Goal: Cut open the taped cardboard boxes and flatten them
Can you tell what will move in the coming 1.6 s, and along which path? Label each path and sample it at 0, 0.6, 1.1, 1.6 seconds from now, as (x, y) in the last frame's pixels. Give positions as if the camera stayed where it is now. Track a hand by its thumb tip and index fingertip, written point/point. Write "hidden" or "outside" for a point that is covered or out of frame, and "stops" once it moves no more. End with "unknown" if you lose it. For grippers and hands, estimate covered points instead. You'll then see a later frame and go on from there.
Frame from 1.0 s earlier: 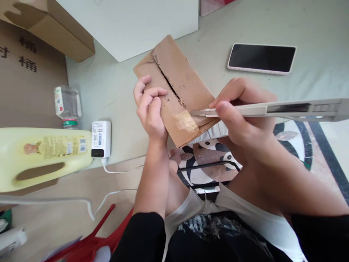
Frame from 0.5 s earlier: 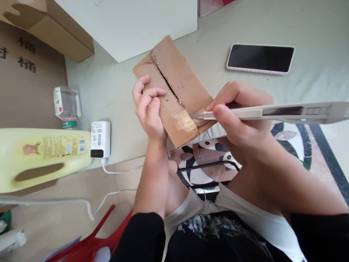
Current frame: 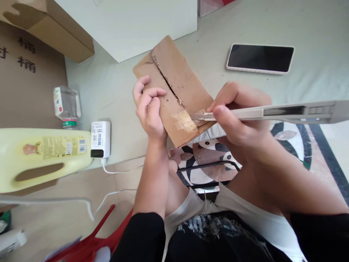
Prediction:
brown cardboard box with torn taped seam: (174, 90) (174, 88) (173, 89) (182, 81)
white utility knife: (264, 113) (265, 111) (274, 96) (282, 88)
left hand: (156, 99)/(164, 98) (151, 95)/(163, 97) (149, 93)/(160, 98) (193, 126)/(162, 90)
right hand: (211, 107)/(217, 120) (210, 108)/(217, 121) (219, 100)/(224, 116) (245, 83)/(225, 104)

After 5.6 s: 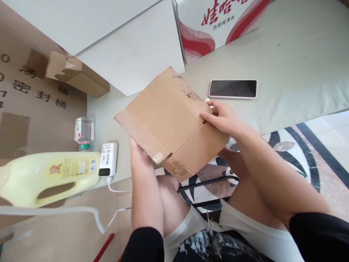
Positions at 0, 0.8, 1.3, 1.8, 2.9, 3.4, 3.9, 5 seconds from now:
brown cardboard box with torn taped seam: (172, 124) (163, 107) (330, 26) hidden hidden hidden hidden hidden
brown cardboard box with glossy taped bottom: (79, 76) (79, 76) (79, 76) (79, 76) (79, 76) (91, 92) (164, 134) (176, 130)
right hand: (201, 114)/(203, 109) (190, 116)/(197, 116) outside unknown

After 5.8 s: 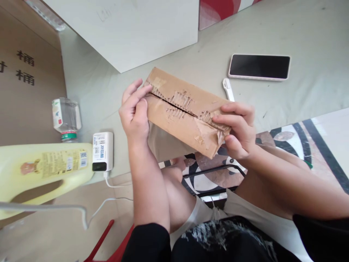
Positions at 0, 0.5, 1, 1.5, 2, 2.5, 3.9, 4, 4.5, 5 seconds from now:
white utility knife: (229, 92) (229, 92) (229, 92) (229, 92) (229, 92) (225, 100) (262, 79) (261, 79) (263, 77) (267, 75)
brown cardboard box with glossy taped bottom: (185, 113) (175, 113) (163, 70) (196, 84) (180, 95) (183, 96) stops
left hand: (143, 95)/(149, 87) (122, 104)/(128, 91) (141, 98)/(148, 99) (183, 124)/(180, 132) (168, 110)/(173, 99) stops

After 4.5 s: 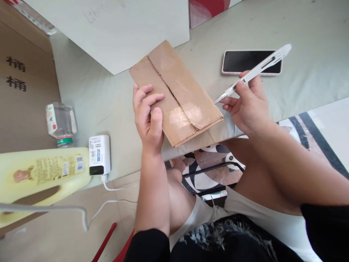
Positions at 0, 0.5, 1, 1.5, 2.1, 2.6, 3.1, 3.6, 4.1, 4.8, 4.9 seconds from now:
white utility knife: (254, 73) (256, 71) (261, 68) (263, 66) (316, 68) (337, 75) (316, 80) (309, 81) (311, 80) (307, 80) (308, 79)
left hand: (157, 108)/(164, 97) (157, 109)/(164, 98) (157, 109)/(165, 98) (157, 108)/(163, 99) (203, 110)/(208, 94) (251, 121)/(266, 114) (233, 116)/(243, 116) (229, 114)/(235, 119) (229, 115)/(239, 120) (232, 113)/(236, 120) (234, 113)/(237, 121)
right hand: (232, 82)/(238, 79) (234, 80)/(239, 76) (238, 78)/(239, 74) (238, 79)/(240, 75) (290, 65)/(277, 75) (309, 80)/(271, 88) (290, 88)/(256, 93) (287, 87)/(253, 93) (286, 88)/(256, 93) (285, 83)/(253, 90) (286, 82)/(252, 90)

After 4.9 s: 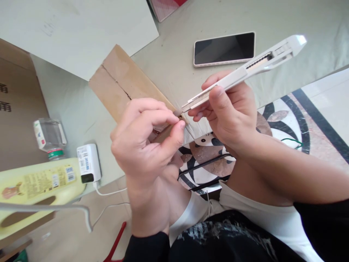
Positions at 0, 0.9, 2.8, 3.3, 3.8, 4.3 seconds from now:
white utility knife: (241, 74) (241, 65) (235, 67) stops
left hand: (180, 117)/(180, 126) (182, 120)/(180, 128) (197, 203)/(205, 208) unknown
right hand: (213, 82)/(201, 89) (222, 60)/(212, 73) (225, 58)/(211, 70) (221, 58)/(211, 70) (223, 56)/(212, 69) (219, 60)/(212, 71)

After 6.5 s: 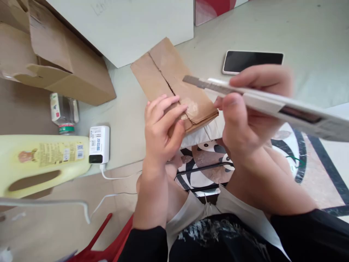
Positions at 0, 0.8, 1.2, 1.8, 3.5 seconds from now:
white utility knife: (267, 104) (272, 97) (273, 95) (271, 96) (273, 96)
left hand: (183, 122)/(190, 109) (130, 145)/(146, 155) (135, 148)/(157, 152) (167, 124)/(154, 116) (242, 194)/(220, 176)
right hand: (229, 95)/(228, 82) (246, 91)/(237, 93) (247, 88)/(237, 91) (246, 90)/(237, 93) (251, 89)/(242, 92)

